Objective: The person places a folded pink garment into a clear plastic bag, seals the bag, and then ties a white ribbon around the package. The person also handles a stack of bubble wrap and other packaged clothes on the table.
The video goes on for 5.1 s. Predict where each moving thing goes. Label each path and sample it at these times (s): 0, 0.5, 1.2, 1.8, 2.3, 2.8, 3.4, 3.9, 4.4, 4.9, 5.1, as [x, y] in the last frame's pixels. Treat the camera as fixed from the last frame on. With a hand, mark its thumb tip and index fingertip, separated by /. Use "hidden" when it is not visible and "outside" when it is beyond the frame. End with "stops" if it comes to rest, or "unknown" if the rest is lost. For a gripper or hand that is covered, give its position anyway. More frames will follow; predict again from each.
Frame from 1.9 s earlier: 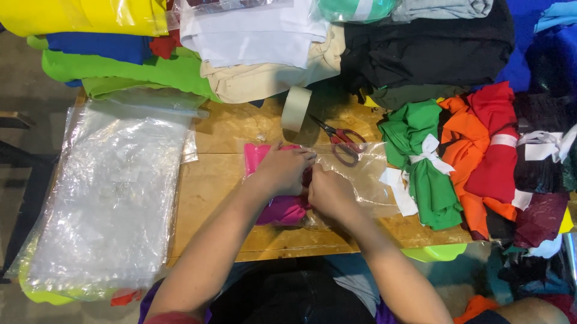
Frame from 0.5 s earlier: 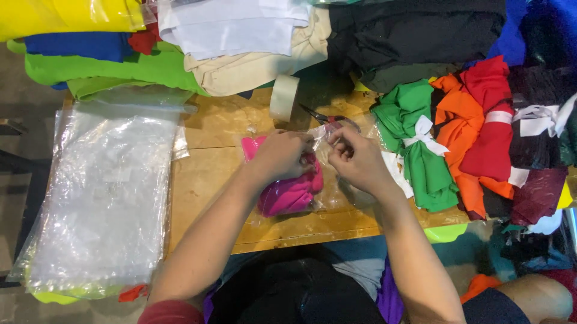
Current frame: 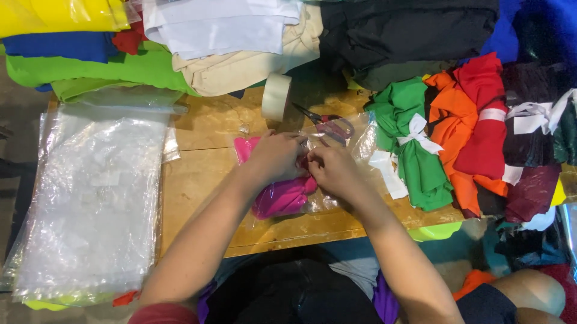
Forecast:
left hand: [308, 173]/[302, 161] [295, 169]/[299, 159] [306, 173]/[305, 156] [308, 173]/[303, 160] [298, 170]/[299, 162] [301, 175]/[306, 158] [316, 160]/[327, 143] [343, 159]/[346, 153] [331, 144]/[334, 143] [359, 173]/[363, 184] [362, 181]/[370, 189]
right hand: [311, 164]/[307, 164] [312, 175]/[313, 166] [314, 165]/[312, 165] [318, 168]/[317, 160] [309, 171]/[312, 168] [310, 179]/[312, 177] [349, 160]/[341, 161] [349, 164]/[338, 157] [347, 172]/[335, 156] [353, 184]/[361, 170] [365, 187]/[370, 183]

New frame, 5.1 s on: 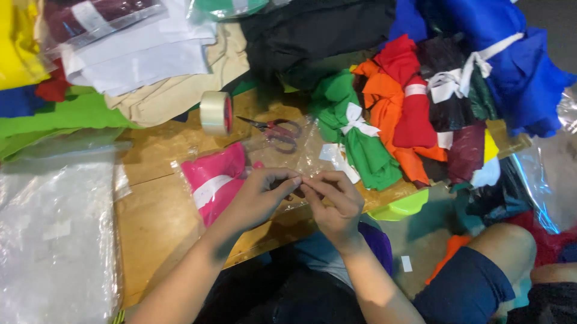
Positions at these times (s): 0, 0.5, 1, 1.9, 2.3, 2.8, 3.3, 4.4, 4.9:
pink fabric bundle in clear plastic bag: [227, 184] [227, 184] [227, 184] [241, 189] [240, 190] [238, 193] [240, 193] [241, 199] [241, 201]
left hand: [300, 177]/[311, 183] [319, 155]/[320, 145] [311, 149]/[314, 147] [260, 171]/[263, 163] [257, 170]/[258, 164] [258, 179]/[254, 166] [253, 172]/[253, 164] [240, 169]/[236, 148] [246, 160]/[246, 146]
right hand: [304, 182]/[305, 178] [380, 186]/[364, 193] outside [273, 173]/[274, 166] [271, 154]/[273, 148] [261, 170]/[256, 167] [260, 167]/[255, 166] [255, 155]/[250, 140] [253, 153]/[252, 145]

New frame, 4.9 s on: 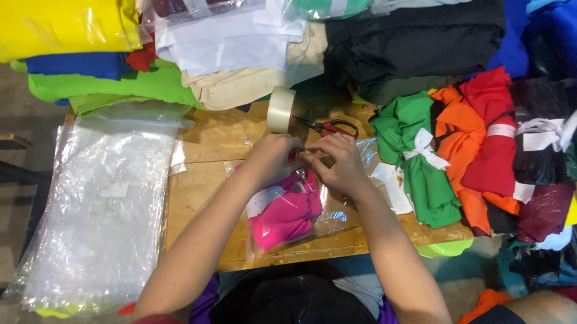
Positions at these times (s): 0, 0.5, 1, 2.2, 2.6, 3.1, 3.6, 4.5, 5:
left hand: [299, 164]/[301, 149] [299, 154]/[302, 147] [297, 148]/[301, 145] [295, 156]/[299, 153] [297, 152]/[301, 154] [297, 152]/[299, 151] [298, 155]/[300, 148] [295, 153]/[301, 150] [297, 161]/[301, 153]
right hand: [307, 158]/[308, 150] [307, 155]/[308, 147] [310, 150]/[308, 146] [307, 153]/[306, 150] [307, 152]/[306, 149] [312, 147]/[314, 139] [307, 151]/[308, 142] [310, 148]/[313, 144] [304, 157]/[306, 150]

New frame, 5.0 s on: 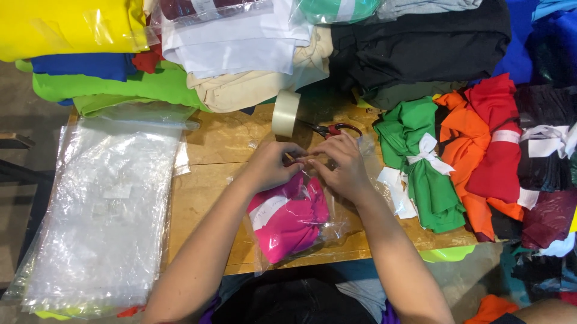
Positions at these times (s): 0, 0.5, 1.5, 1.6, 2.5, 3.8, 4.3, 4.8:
left hand: [302, 164]/[305, 156] [301, 168]/[302, 158] [311, 166]/[310, 158] [312, 166]/[309, 160] [308, 168]/[305, 168] [310, 157]/[312, 152] [306, 157]/[311, 155] [306, 154]/[309, 152]
right hand: [308, 160]/[311, 153] [312, 156]/[315, 152] [316, 162]/[317, 165] [315, 167]/[316, 166] [315, 163]/[315, 165] [321, 154]/[322, 153] [325, 155]/[325, 153] [325, 153]/[325, 152]

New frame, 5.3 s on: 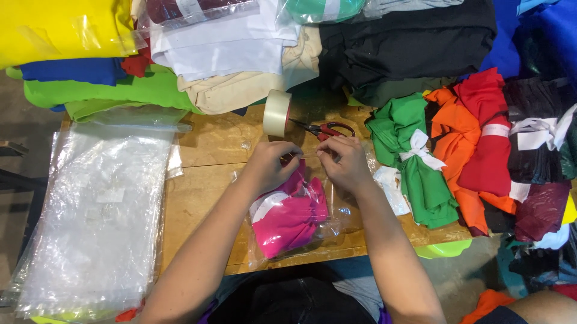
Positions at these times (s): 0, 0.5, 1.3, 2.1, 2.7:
right hand: [317, 153]/[317, 152] [314, 153]/[306, 145] [297, 160]/[295, 156] stops

